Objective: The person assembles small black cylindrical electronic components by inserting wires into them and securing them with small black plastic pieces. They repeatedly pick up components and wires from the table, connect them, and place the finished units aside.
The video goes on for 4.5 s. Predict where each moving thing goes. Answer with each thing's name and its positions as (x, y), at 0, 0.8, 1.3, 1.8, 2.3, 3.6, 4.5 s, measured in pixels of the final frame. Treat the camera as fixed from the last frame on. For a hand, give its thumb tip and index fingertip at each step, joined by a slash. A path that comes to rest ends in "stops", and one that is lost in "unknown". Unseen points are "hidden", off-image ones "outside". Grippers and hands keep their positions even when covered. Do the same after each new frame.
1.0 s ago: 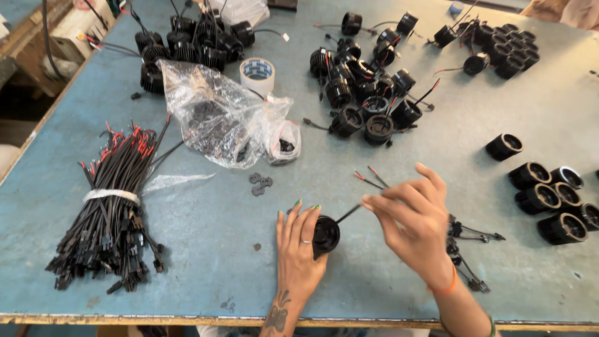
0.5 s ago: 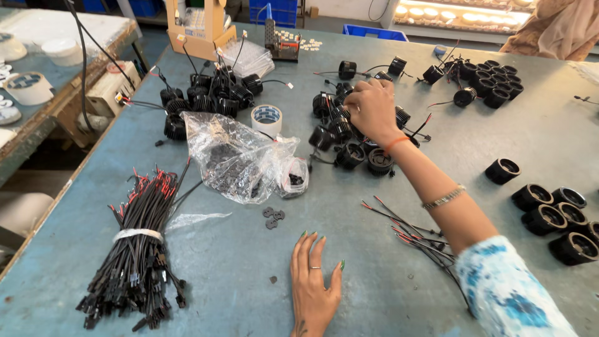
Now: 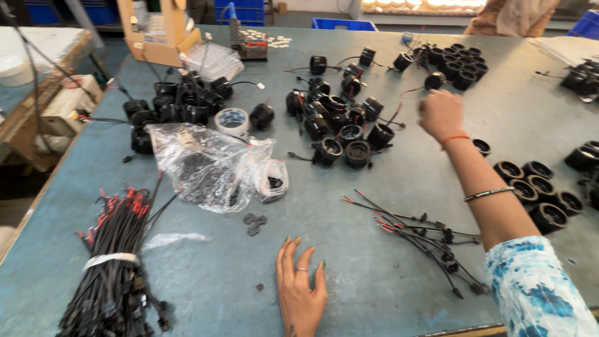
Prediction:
black finned cylindrical housing: (507, 172) (421, 207) (356, 234) (335, 244) (303, 254) (304, 259) (309, 255)
black cable with red tips and connector: hidden hidden hidden (412, 235) (425, 237) hidden (362, 263)
left hand: (319, 266)/(309, 251) (311, 265)/(307, 255) (332, 270)/(311, 236) (340, 268)/(339, 235) (282, 258)/(292, 240) (285, 261)/(298, 243) (293, 264)/(286, 243)
right hand: (424, 112)/(420, 111) (490, 167)/(491, 159) (347, 261)/(332, 237) (399, 234)/(401, 229) (402, 235)/(377, 214) (319, 273)/(316, 261) (332, 272)/(327, 265)

